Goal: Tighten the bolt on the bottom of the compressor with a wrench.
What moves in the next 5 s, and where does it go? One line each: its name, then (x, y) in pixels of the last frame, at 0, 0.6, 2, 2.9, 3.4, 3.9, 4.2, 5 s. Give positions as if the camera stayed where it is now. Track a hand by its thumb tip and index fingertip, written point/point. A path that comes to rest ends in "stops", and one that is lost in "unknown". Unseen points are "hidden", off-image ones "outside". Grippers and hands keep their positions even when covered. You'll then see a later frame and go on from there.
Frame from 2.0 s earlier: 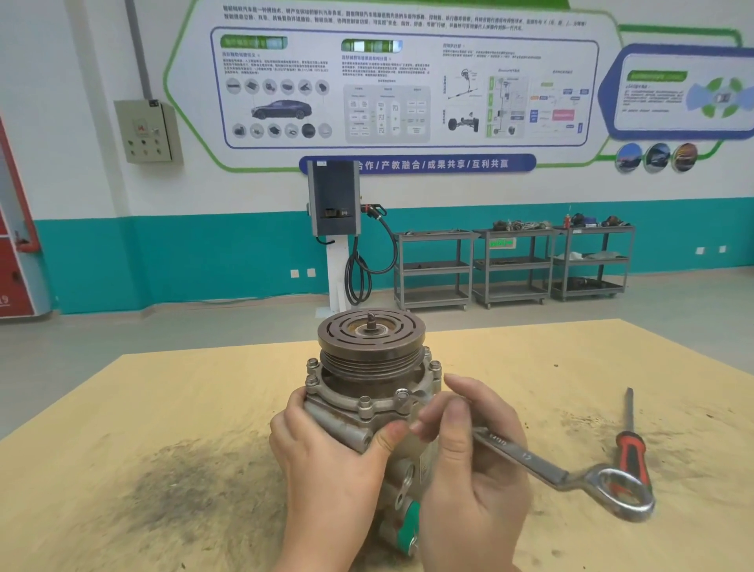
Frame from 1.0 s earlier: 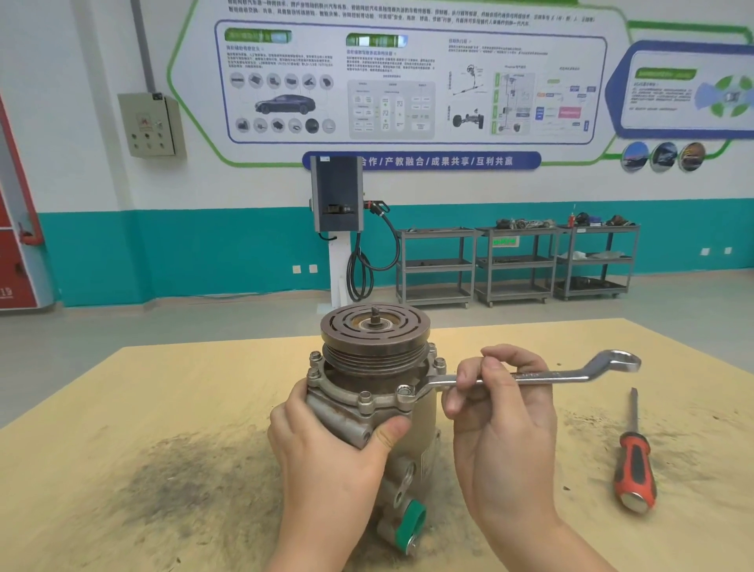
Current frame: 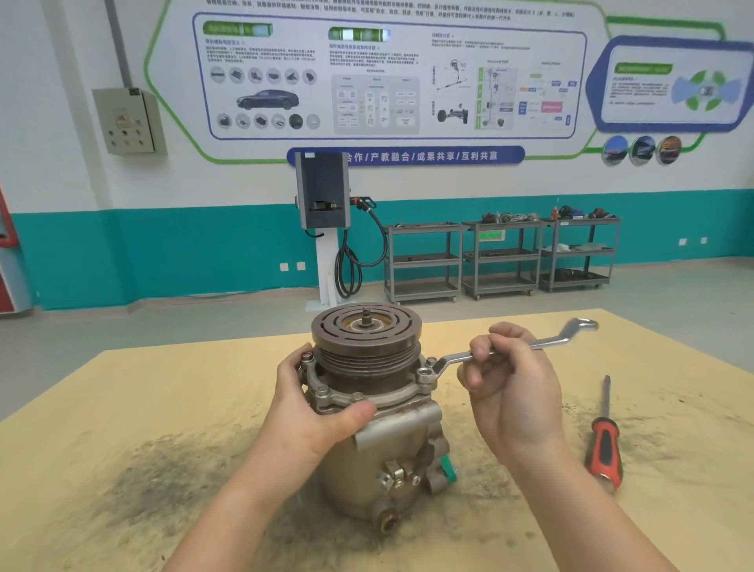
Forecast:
silver offset ring wrench: (512, 348) (497, 346) (514, 368) (497, 349) (505, 375) (513, 419) (510, 365) (480, 341)
metal compressor with pulley: (372, 413) (363, 417) (357, 417) (360, 414) stops
left hand: (376, 413)/(324, 341) (373, 400)/(314, 347) (365, 408)/(288, 332) (361, 410)/(285, 325) (359, 416)/(275, 329) (394, 405)/(297, 341) (370, 404)/(290, 325) (389, 409)/(308, 318)
right hand: (489, 342)/(494, 333) (496, 321)/(483, 319) (509, 338)/(493, 346) (487, 333)/(482, 333) (479, 364)/(473, 355) (464, 376)/(453, 382) (484, 344)/(480, 332) (454, 337)/(452, 326)

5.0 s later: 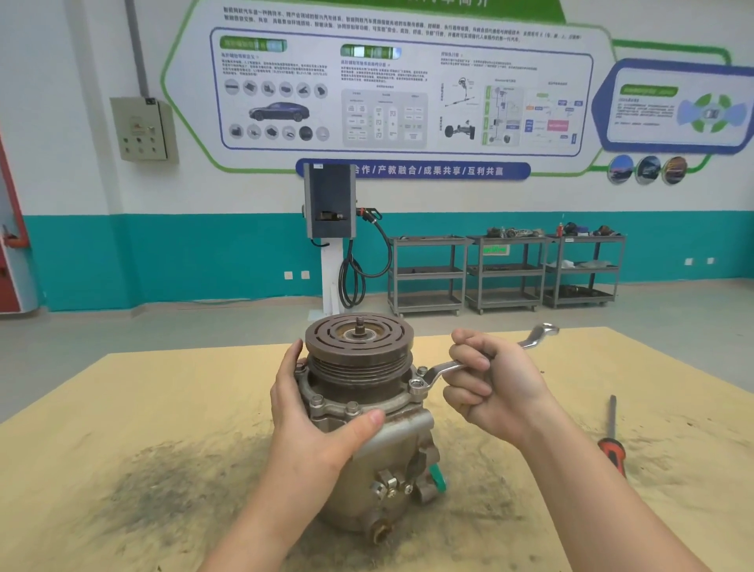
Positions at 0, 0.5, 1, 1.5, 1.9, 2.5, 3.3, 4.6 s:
silver offset ring wrench: (485, 357) (525, 394) (506, 376) (487, 362) (472, 350) (527, 446) (481, 355) (474, 362)
metal compressor with pulley: (366, 425) (364, 423) (354, 431) (351, 436) stops
left hand: (394, 424)/(314, 330) (397, 418)/(293, 338) (324, 394)/(294, 345) (354, 439)/(310, 368) (337, 439)/(302, 375) (348, 439)/(301, 378) stops
right hand: (459, 353)/(458, 341) (483, 365)/(476, 360) (479, 349)/(482, 339) (460, 344)/(451, 333) (444, 339)/(428, 327) (483, 386)/(462, 381) (454, 337)/(441, 326) (459, 359)/(463, 348)

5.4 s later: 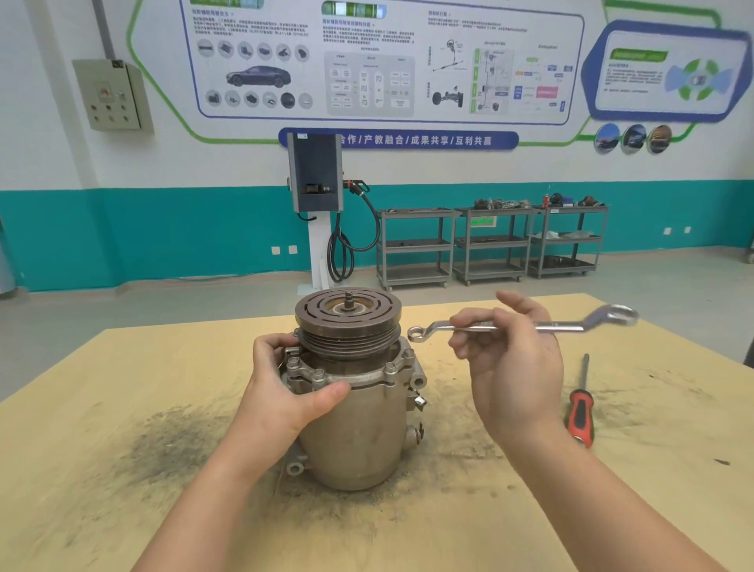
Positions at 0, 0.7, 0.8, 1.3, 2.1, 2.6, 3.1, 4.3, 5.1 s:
silver offset ring wrench: (518, 327) (466, 308) (460, 310) (470, 329) (483, 320) (471, 328) (481, 305) (504, 358) (491, 319)
left hand: (346, 389)/(303, 338) (346, 392)/(304, 339) (345, 391)/(304, 339) (353, 395)/(299, 309) (353, 403)/(298, 309) (349, 397)/(297, 313) (351, 405)/(299, 316) (378, 399)/(295, 323) (351, 387)/(280, 313)
right hand: (489, 314)/(494, 298) (455, 302)/(454, 291) (450, 303)/(449, 291) (455, 324)/(459, 317) (472, 306)/(468, 302) (454, 322)/(451, 314) (466, 296)/(461, 289) (474, 338)/(472, 333) (477, 315)/(482, 302)

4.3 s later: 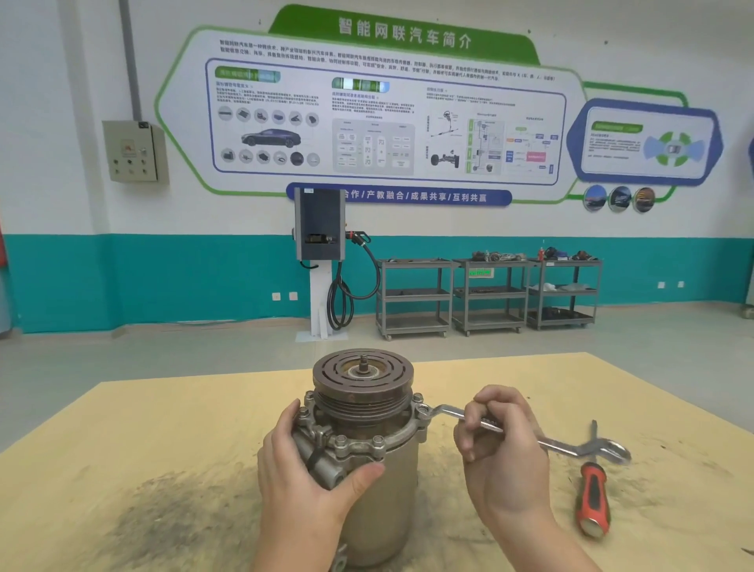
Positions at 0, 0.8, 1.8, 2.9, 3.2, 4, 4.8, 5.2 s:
silver offset ring wrench: (512, 433) (498, 390) (481, 392) (495, 393) (479, 396) (515, 405) (510, 421) (531, 416)
left hand: (388, 481)/(303, 391) (360, 465)/(290, 381) (360, 461)/(297, 384) (358, 460)/(296, 383) (359, 461)/(296, 383) (380, 474)/(302, 385) (378, 470)/(304, 377) (411, 458)/(296, 407)
right hand: (481, 409)/(480, 406) (484, 384)/(489, 373) (459, 387)/(463, 381) (483, 384)/(478, 376) (464, 388)/(466, 384) (494, 387)/(495, 381) (481, 408)/(472, 399) (502, 393)/(502, 377)

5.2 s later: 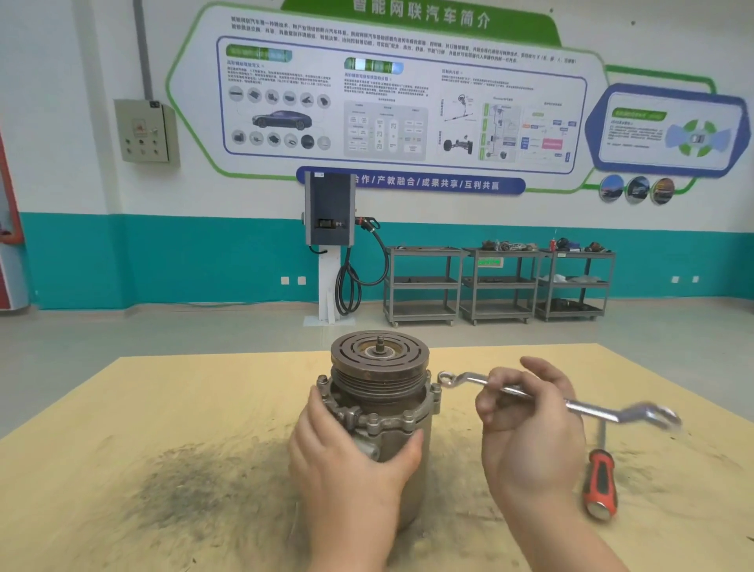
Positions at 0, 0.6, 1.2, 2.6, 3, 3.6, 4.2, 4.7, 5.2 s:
silver offset ring wrench: (548, 400) (498, 387) (491, 359) (539, 374) (508, 377) (539, 415) (534, 381) (490, 371) (512, 380)
left hand: (426, 436)/(315, 385) (384, 414)/(346, 351) (391, 428)/(294, 351) (391, 439)/(346, 366) (398, 444)/(350, 374) (399, 478)/(352, 383) (392, 439)/(343, 373) (396, 429)/(350, 376) (390, 424)/(354, 378)
right hand: (519, 377)/(520, 362) (483, 382)/(486, 372) (473, 359)/(479, 351) (525, 354)/(510, 348) (498, 367)/(495, 359) (533, 388)/(512, 398) (530, 360)/(517, 365) (482, 353)/(476, 358) (505, 364)/(494, 358)

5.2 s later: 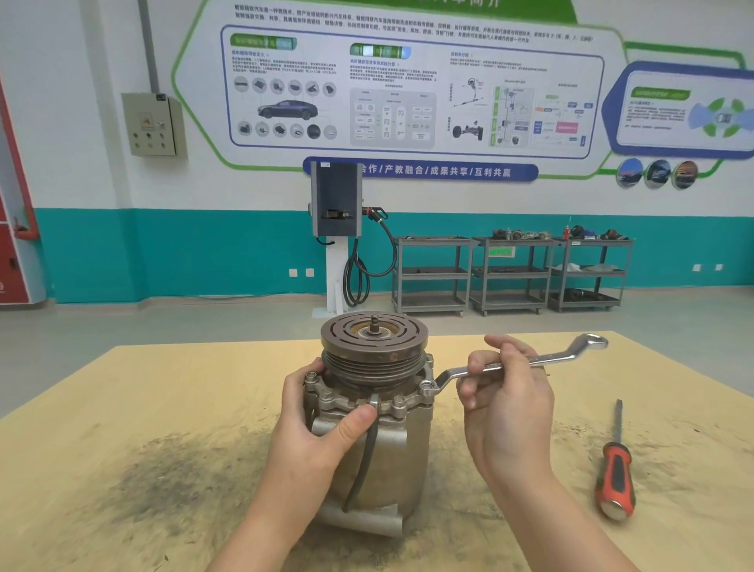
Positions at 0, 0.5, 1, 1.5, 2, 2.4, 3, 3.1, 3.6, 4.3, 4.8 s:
silver offset ring wrench: (514, 364) (529, 409) (521, 363) (538, 417) (549, 367) (513, 362) (519, 414) (562, 400) (518, 370) (549, 375) (508, 370)
left hand: (371, 413)/(336, 362) (375, 416)/(335, 363) (387, 433)/(329, 361) (392, 422)/(335, 367) (397, 423)/(331, 367) (391, 417)/(331, 366) (390, 415)/(330, 364) (392, 416)/(334, 367) (410, 404)/(329, 387) (381, 414)/(303, 349) (379, 405)/(320, 354)
right hand: (506, 347)/(493, 340) (488, 369)/(471, 344) (499, 350)/(501, 344) (487, 387)/(471, 381) (526, 341)/(526, 338) (494, 345)/(497, 347) (471, 372)/(470, 350) (509, 356)/(513, 339) (495, 360)/(501, 350) (517, 346)/(519, 334) (485, 351)/(486, 347)

